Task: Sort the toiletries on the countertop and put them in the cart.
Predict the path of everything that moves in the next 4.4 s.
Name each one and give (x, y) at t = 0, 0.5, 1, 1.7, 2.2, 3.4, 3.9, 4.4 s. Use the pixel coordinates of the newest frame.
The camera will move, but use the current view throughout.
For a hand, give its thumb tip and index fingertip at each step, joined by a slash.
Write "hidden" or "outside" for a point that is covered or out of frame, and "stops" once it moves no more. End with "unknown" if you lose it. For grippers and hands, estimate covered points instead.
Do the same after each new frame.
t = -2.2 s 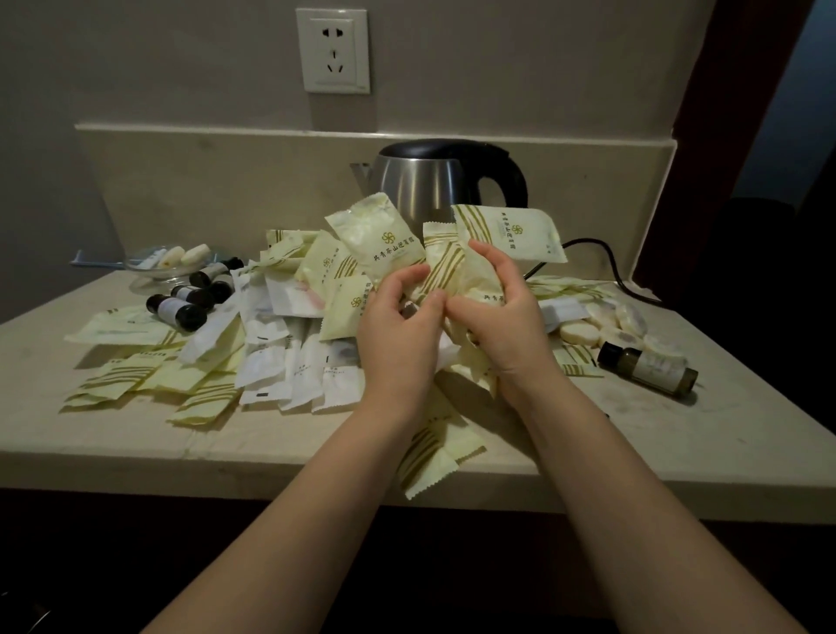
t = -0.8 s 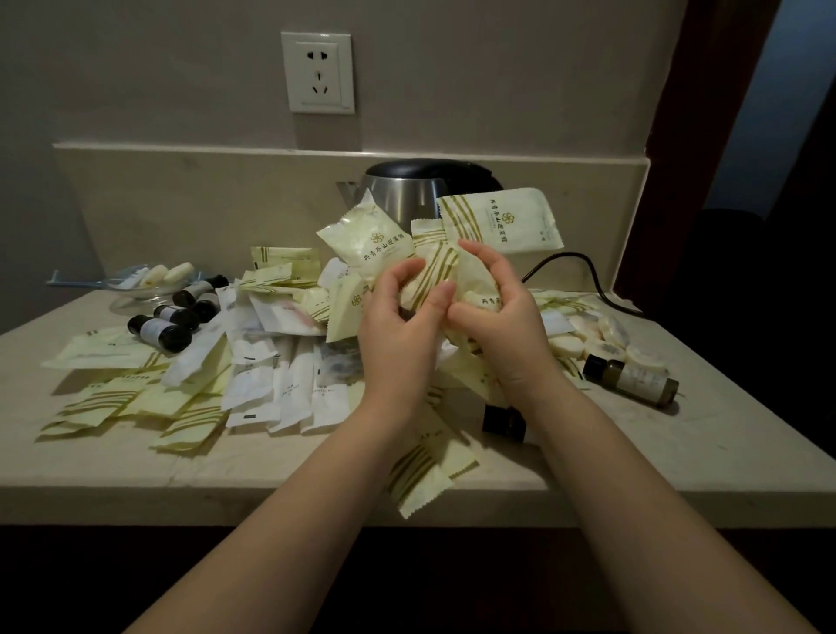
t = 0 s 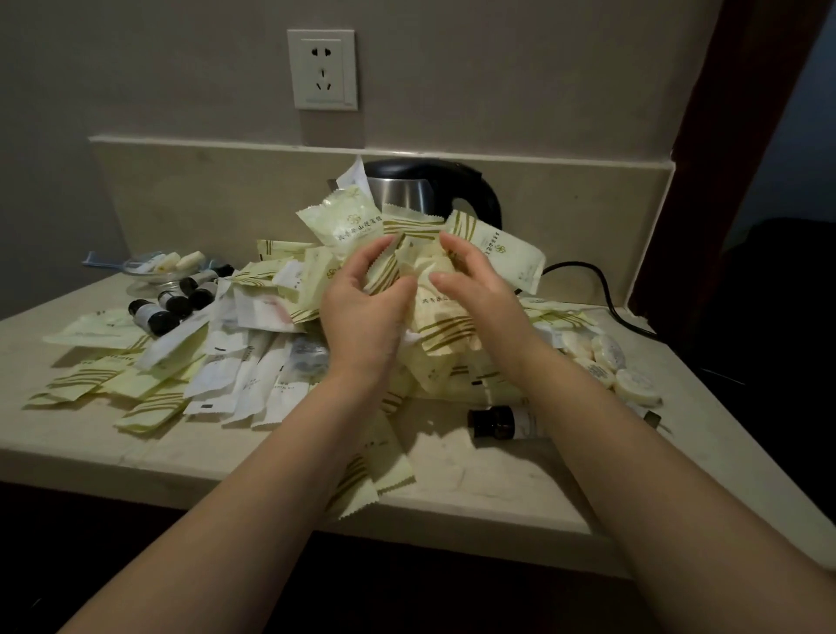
bunch of yellow and white toiletry packets: (395, 261) (384, 289) (360, 276) outside hidden hidden hidden hidden
small bottle with black cap and white label: (509, 424) (516, 420) (550, 374) (376, 553) hidden hidden hidden outside
yellow striped sachet: (441, 314) (433, 320) (408, 306) outside hidden hidden hidden hidden
pale yellow flat sachet: (496, 252) (491, 383) (491, 383) (491, 383) hidden hidden hidden hidden
left hand: (412, 279)/(399, 233) (403, 293)/(392, 249) (377, 283)/(360, 233) outside unknown
right hand: (427, 276)/(434, 235) (493, 396)/(488, 368) (506, 366)/(503, 349) outside unknown

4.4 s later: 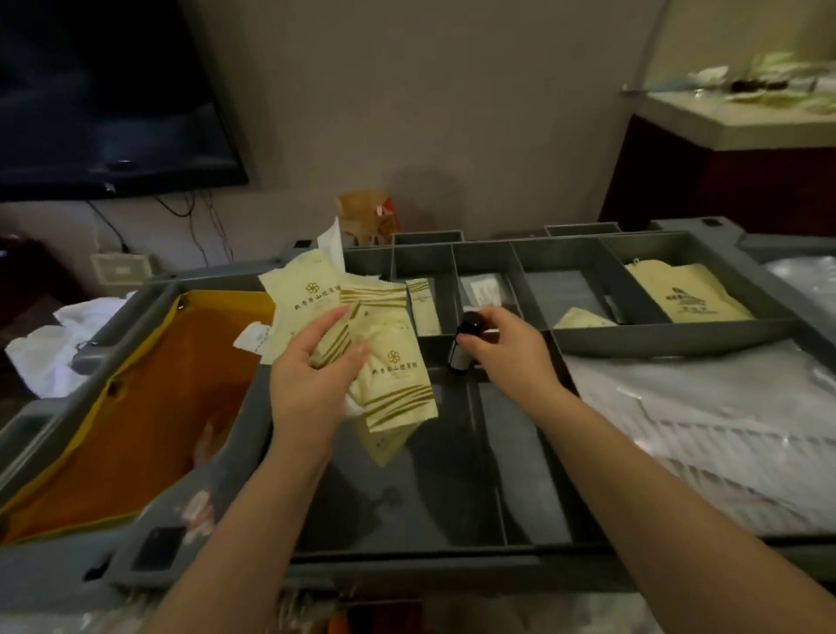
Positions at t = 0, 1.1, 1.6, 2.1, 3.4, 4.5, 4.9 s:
bunch of yellow and white toiletry packets: (355, 340) (359, 318) (497, 284) (493, 287) (485, 292) (490, 297) (496, 300)
yellow striped sachet: (393, 373) (407, 373) (567, 304) (575, 300) (566, 306) hidden hidden
yellow striped sachet: hidden hidden (522, 322) (525, 329) (581, 284) hidden hidden
yellow striped sachet: hidden hidden (529, 249) (530, 262) (521, 282) (597, 271) (595, 289)
yellow striped sachet: hidden hidden (543, 369) (537, 368) (526, 359) (530, 356) (536, 357)
long slim white packet: hidden hidden (487, 204) (486, 213) (472, 226) (485, 272) (495, 272)
long white packet with logo: (253, 339) (265, 314) (417, 295) (414, 291) (406, 302) stops
left hand: (367, 340)/(346, 302) (388, 332)/(370, 291) (509, 282)/(499, 248) (506, 295)/(496, 262) (488, 293)/(491, 269) (490, 296)/(500, 274) (499, 302)/(511, 280)
right hand: (459, 330)/(462, 314) (407, 344)/(421, 323) (577, 286)/(584, 285) (587, 287)/(579, 283) (591, 286)/(599, 277) (584, 291)/(573, 297) (530, 312)/(527, 314)

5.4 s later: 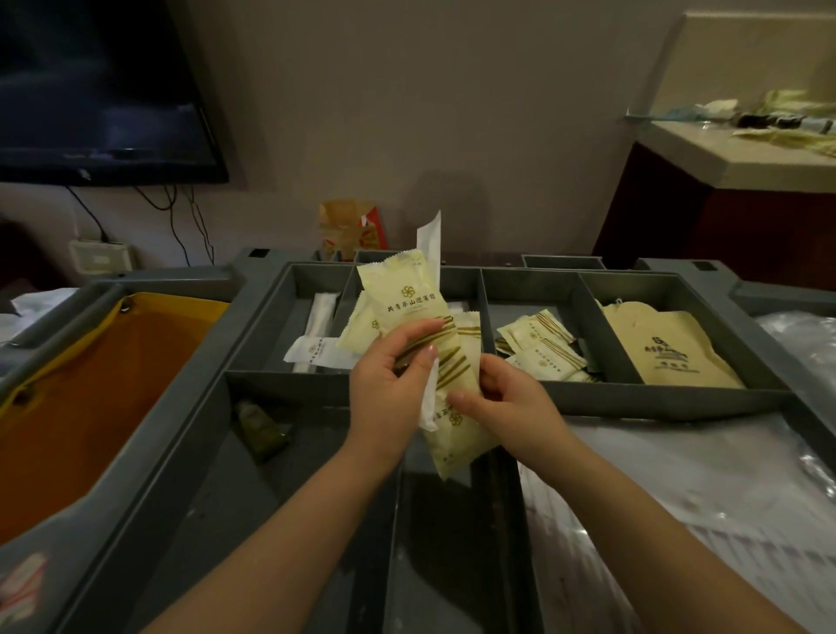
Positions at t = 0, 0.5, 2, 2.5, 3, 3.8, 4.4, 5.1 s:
bunch of yellow and white toiletry packets: (418, 337) (404, 325) (433, 346) (415, 335) (430, 342) (447, 332) (281, 329) (170, 343)
yellow striped sachet: (458, 421) (563, 338) (544, 340) hidden hidden hidden hidden hidden
yellow striped sachet: (464, 342) (450, 360) (487, 397) (510, 358) (552, 343) hidden hidden hidden
yellow striped sachet: hidden hidden (408, 326) (396, 325) (421, 333) (477, 331) (310, 333) (215, 351)
long slim white packet: (430, 314) (416, 312) (470, 324) (457, 326) (489, 344) (513, 376) (415, 328) (313, 335)
long white packet with logo: (320, 352) (313, 363) (349, 352) (335, 362) (354, 367) (387, 305) (254, 318) (146, 329)
left hand: (431, 346)/(444, 324) (421, 340)/(435, 318) (467, 371)/(466, 319) (456, 366)/(458, 317) (481, 382)/(483, 331) (446, 345)/(428, 333) (305, 327)/(300, 323) (187, 341)/(192, 337)
right hand: (446, 389)/(445, 364) (580, 318)/(597, 310) (492, 341)/(474, 356) (512, 342)/(499, 349) (488, 321)/(459, 341) (475, 349)/(476, 339) (394, 279)/(381, 307) (289, 293)/(310, 279)

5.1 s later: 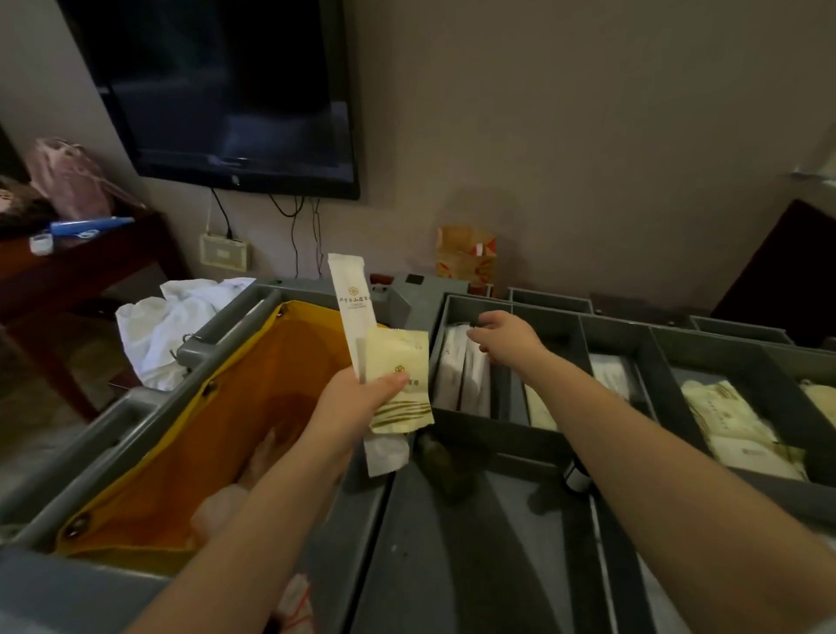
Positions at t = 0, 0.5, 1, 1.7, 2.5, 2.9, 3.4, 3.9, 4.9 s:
bunch of yellow and white toiletry packets: (385, 373) (553, 381) hidden hidden hidden hidden hidden hidden hidden
yellow striped sachet: (398, 379) (555, 397) (724, 417) (740, 421) (740, 421) (740, 421) (740, 421) hidden hidden
long white packet with logo: (364, 356) (536, 364) (601, 428) (482, 360) (470, 351) (487, 361) (534, 380) hidden hidden
left hand: (405, 374)/(400, 368) (576, 389)/(564, 380) (624, 441)/(613, 437) (506, 352)/(465, 318) (469, 375)/(471, 372) (472, 388)/(482, 377) (581, 416)/(576, 386) unknown
right hand: (467, 330)/(480, 316) (579, 379)/(569, 373) (778, 432)/(796, 429) (522, 379)/(513, 363) (563, 406)/(552, 395) (584, 414)/(570, 402) (726, 467)/(717, 425) unknown

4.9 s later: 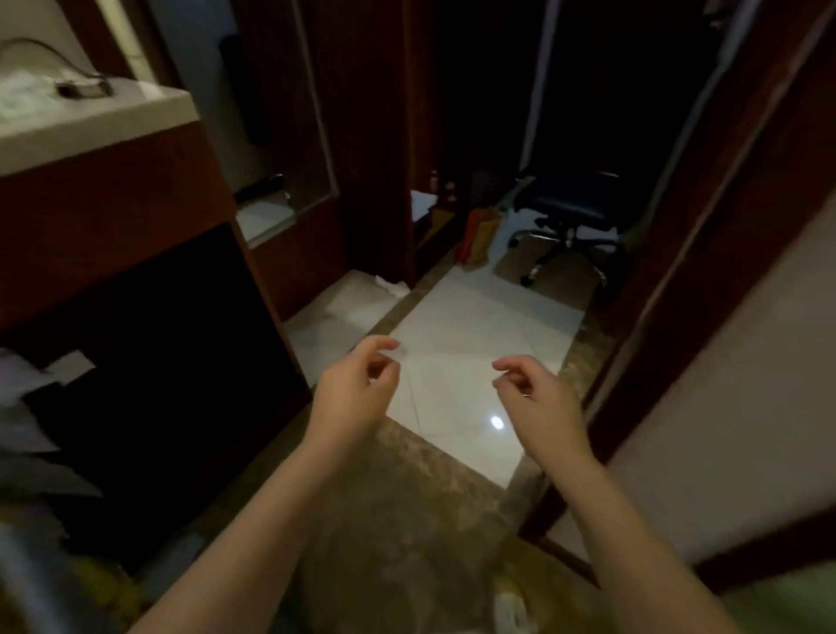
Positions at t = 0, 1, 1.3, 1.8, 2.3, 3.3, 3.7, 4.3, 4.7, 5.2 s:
pale yellow flat sachet: hidden (1, 119) (1, 119) (1, 119) (1, 119) (1, 119) outside outside outside outside
left hand: (397, 356)/(399, 335) outside outside outside outside outside outside outside outside outside
right hand: (500, 374)/(489, 362) (28, 65)/(12, 55) outside outside outside outside outside outside outside outside

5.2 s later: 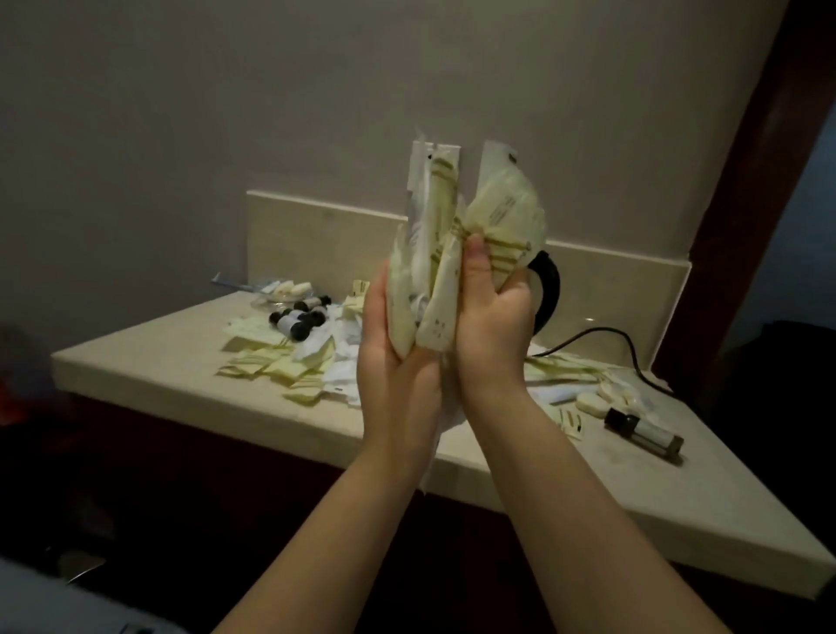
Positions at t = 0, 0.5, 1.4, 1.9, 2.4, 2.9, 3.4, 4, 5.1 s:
pale yellow flat sachet: (444, 290) hidden hidden hidden hidden hidden outside hidden hidden
bunch of long white and yellow packets: (425, 268) outside hidden hidden hidden hidden outside outside outside
puffy yellow striped sachet: (506, 225) (257, 577) hidden hidden hidden hidden outside outside outside
right hand: (475, 234)/(465, 246) outside/(134, 584) unknown

